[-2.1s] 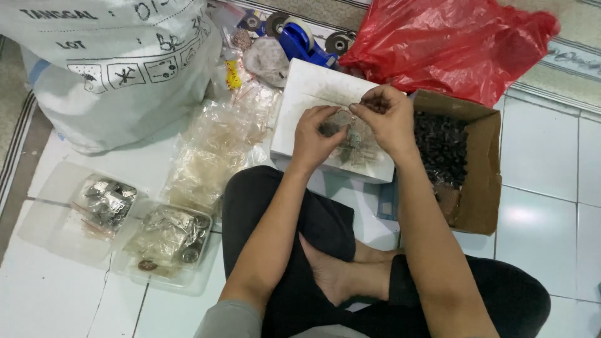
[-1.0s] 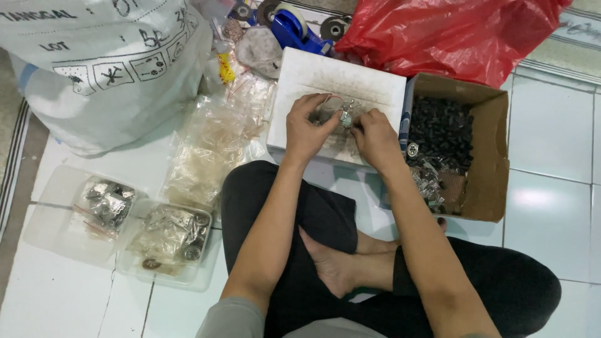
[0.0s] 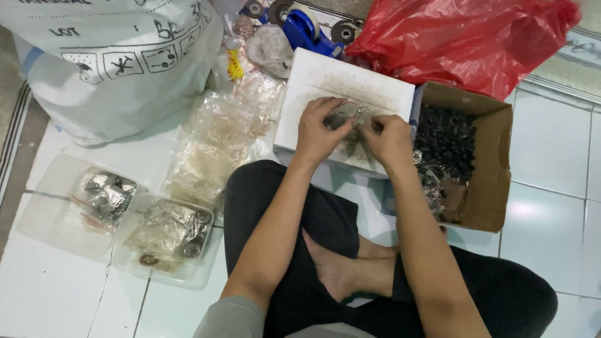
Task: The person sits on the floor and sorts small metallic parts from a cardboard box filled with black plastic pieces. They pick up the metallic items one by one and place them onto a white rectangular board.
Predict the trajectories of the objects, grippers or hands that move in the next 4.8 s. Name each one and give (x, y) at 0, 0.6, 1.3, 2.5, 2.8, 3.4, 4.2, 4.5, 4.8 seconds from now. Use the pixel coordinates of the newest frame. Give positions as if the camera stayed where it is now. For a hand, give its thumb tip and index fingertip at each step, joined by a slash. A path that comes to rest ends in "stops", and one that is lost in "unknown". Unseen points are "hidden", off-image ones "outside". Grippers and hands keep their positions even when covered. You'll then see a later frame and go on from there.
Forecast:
right hand: (361, 127)/(369, 126) (356, 117)/(361, 111) (363, 100)/(367, 86) (359, 123)/(359, 119) (368, 112)/(370, 111) (363, 103)/(361, 103) (348, 104)/(345, 97) (361, 138)/(355, 125) (355, 134)/(355, 131)

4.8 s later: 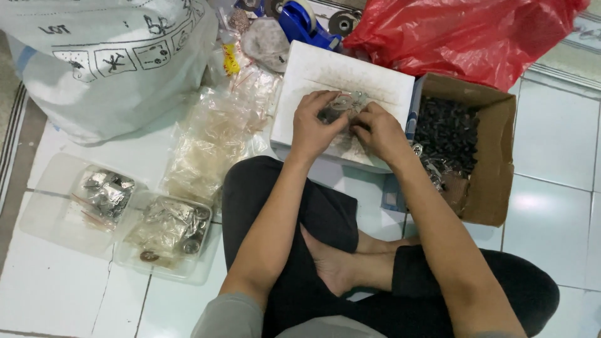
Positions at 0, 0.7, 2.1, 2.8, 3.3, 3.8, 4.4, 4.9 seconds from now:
right hand: (352, 128)/(352, 125) (354, 132)/(356, 133) (366, 127)/(383, 105) (355, 106)/(360, 102) (357, 109)/(359, 104) (339, 94)/(346, 88) (353, 124)/(355, 116) (351, 118)/(350, 111)

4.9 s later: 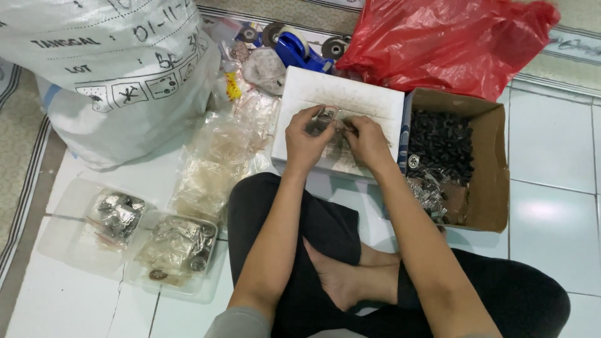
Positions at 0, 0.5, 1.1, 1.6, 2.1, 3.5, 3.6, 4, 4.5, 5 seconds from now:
small clear plastic bag of metal parts: (325, 122) (325, 122) (323, 122) (318, 121) (318, 121) (319, 121) (322, 121) (339, 131) (336, 136) (345, 141)
left hand: (335, 125)/(324, 107) (340, 126)/(328, 107) (336, 127)/(327, 108) (330, 121)/(318, 105) (334, 122)/(321, 104) (331, 127)/(322, 104) (333, 130)/(321, 102) (333, 120)/(334, 116) (329, 118)/(331, 121) (344, 129)/(345, 123)
right hand: (346, 131)/(345, 125) (355, 115)/(356, 111) (360, 101)/(359, 93) (336, 120)/(337, 116) (345, 91)/(344, 89) (331, 112)/(337, 97) (328, 123)/(336, 103) (350, 121)/(347, 113) (344, 129)/(344, 126) (353, 128)/(352, 127)

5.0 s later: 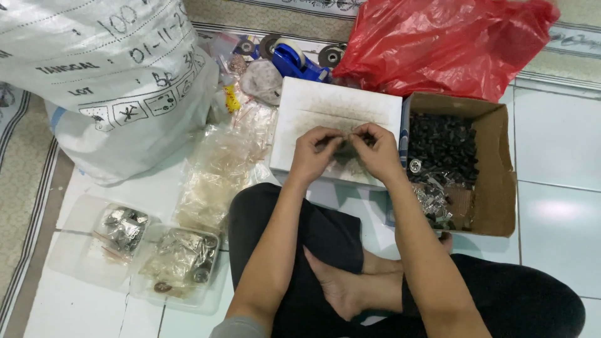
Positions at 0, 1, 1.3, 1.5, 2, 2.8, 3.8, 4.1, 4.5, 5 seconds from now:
small clear plastic bag of metal parts: (344, 149) (344, 150) (341, 150) (344, 149) (337, 146) (340, 143) (314, 149) (205, 198) (69, 279) (195, 215)
left hand: (341, 138)/(342, 132) (337, 139)/(339, 139) (329, 144)/(328, 143) (325, 147)/(325, 146) (324, 148)/(323, 146) (324, 133)/(329, 130) (311, 142)/(304, 139) (206, 192)/(207, 189) (98, 264)/(80, 269) (218, 236)/(200, 225)
right hand: (352, 136)/(350, 135) (347, 134)/(345, 139) (354, 145)/(371, 123) (348, 158)/(367, 133) (329, 165)/(344, 135) (346, 143)/(357, 130) (324, 141)/(325, 142) (224, 178)/(226, 171) (138, 216)/(142, 196) (246, 266)/(233, 235)

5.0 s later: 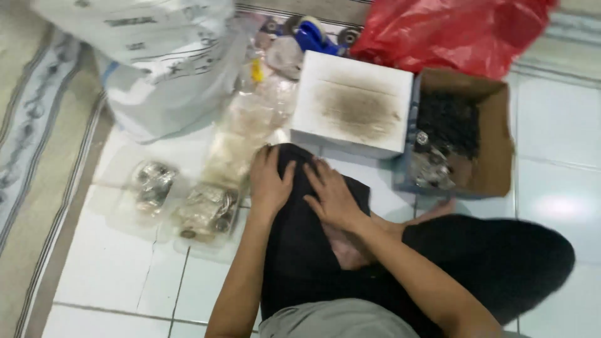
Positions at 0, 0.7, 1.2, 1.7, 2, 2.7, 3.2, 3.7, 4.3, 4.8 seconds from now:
handful of small metal clips: hidden hidden hidden (485, 186) (497, 185) hidden hidden hidden (483, 175) (497, 170)
left hand: (292, 158)/(278, 145) (445, 182)/(456, 176) (458, 184)/(455, 188) (482, 188)/(485, 188) (499, 177)/(496, 187) (480, 177)/(494, 175) (481, 172)/(484, 175) (474, 175)/(470, 177) (478, 177)/(475, 174) (503, 169)/(496, 170)
right hand: (305, 194)/(303, 163) (488, 203)/(489, 192) (485, 203)/(482, 203) (510, 202)/(507, 200) (520, 182)/(513, 180) (511, 200)/(510, 187) (505, 197)/(503, 191) (500, 194)/(501, 191) (502, 197)/(499, 194) (532, 186)/(527, 186)

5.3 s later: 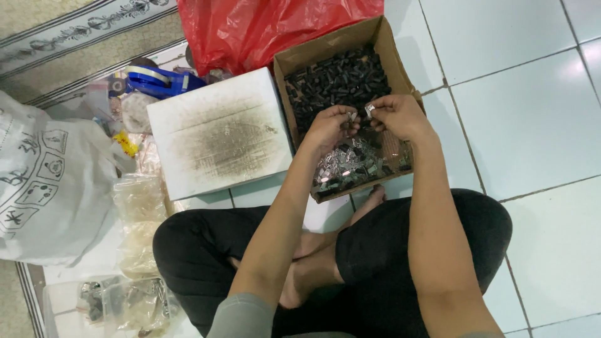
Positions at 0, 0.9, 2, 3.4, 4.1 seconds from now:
handful of small metal clips: (349, 120) (320, 121) (325, 124) (325, 123) (329, 121)
left hand: (348, 117)/(356, 112) (312, 103)/(321, 112) (316, 110)/(322, 113) (329, 126)/(331, 124) (328, 108)/(333, 113)
right hand: (373, 111)/(371, 107) (345, 128)/(348, 125) (343, 129)/(349, 122) (358, 131)/(359, 127) (334, 118)/(338, 116)

